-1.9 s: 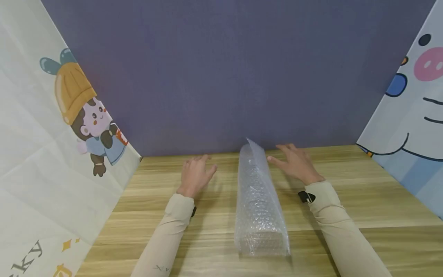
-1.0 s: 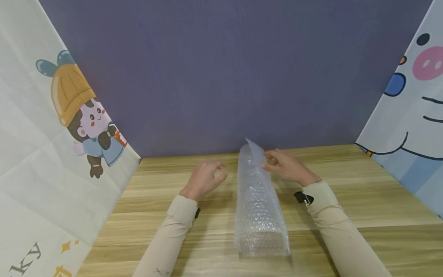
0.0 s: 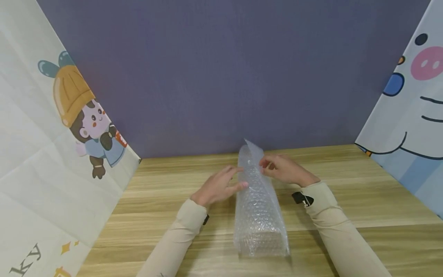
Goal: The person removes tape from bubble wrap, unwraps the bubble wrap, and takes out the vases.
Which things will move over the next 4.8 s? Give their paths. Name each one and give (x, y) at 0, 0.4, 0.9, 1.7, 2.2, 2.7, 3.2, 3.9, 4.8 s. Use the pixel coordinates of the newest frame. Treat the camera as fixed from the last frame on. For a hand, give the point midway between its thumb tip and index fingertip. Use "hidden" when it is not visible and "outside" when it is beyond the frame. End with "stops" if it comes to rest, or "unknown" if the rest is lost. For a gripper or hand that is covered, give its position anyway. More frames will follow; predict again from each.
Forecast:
right hand: (263, 170) (260, 171) (261, 174) (264, 176) (262, 177) (263, 176) (270, 173) (274, 170) (290, 175)

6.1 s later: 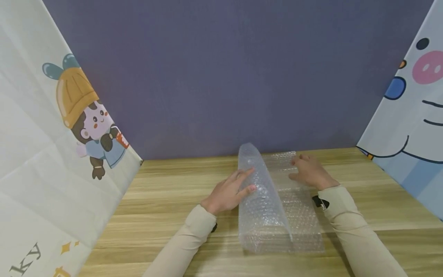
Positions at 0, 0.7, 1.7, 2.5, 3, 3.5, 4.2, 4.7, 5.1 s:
left hand: (257, 178) (261, 182) (264, 189) (276, 214) (275, 215) (272, 207) (264, 204) (262, 207) (267, 213)
right hand: (292, 171) (279, 190) (278, 194) stops

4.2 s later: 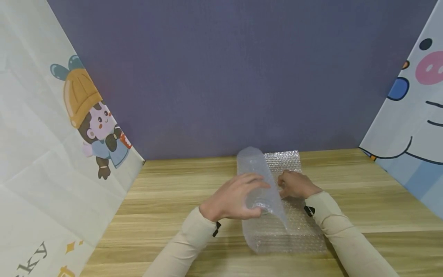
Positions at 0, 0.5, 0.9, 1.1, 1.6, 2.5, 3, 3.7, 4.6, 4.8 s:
left hand: (268, 200) (267, 203) (272, 208) (274, 209) (270, 200) (257, 176) (252, 168) (242, 159) (227, 151) (224, 149)

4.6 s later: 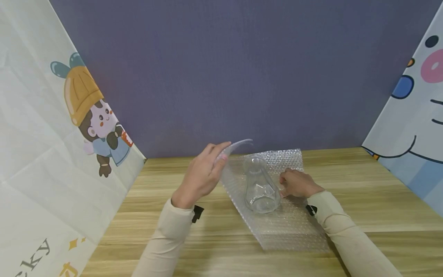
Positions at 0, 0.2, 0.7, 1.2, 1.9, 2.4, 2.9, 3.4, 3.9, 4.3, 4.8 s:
clear bubble wrap sheet: (267, 198) (266, 198) (264, 197) (263, 197) (261, 198) (259, 198) (258, 198) (256, 198) (255, 199) stops
left hand: (230, 150) (226, 148) (220, 147) (220, 152) (220, 160) (214, 161) (210, 167) (207, 168) (207, 169) (201, 174) (199, 177)

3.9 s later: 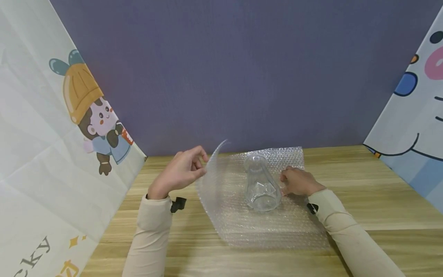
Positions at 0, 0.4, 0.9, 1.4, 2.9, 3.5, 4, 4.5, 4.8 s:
clear bubble wrap sheet: (255, 197) (254, 197) (253, 197) (251, 197) (248, 197) stops
left hand: (208, 168) (201, 172) (199, 175) (200, 177) (193, 187) (184, 186) (202, 179) (218, 191) (222, 194)

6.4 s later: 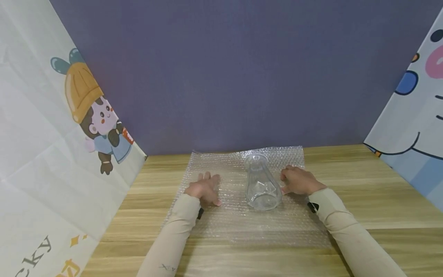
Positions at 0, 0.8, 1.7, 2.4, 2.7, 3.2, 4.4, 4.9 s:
right hand: (285, 188) (281, 173) (267, 166) (264, 172) stops

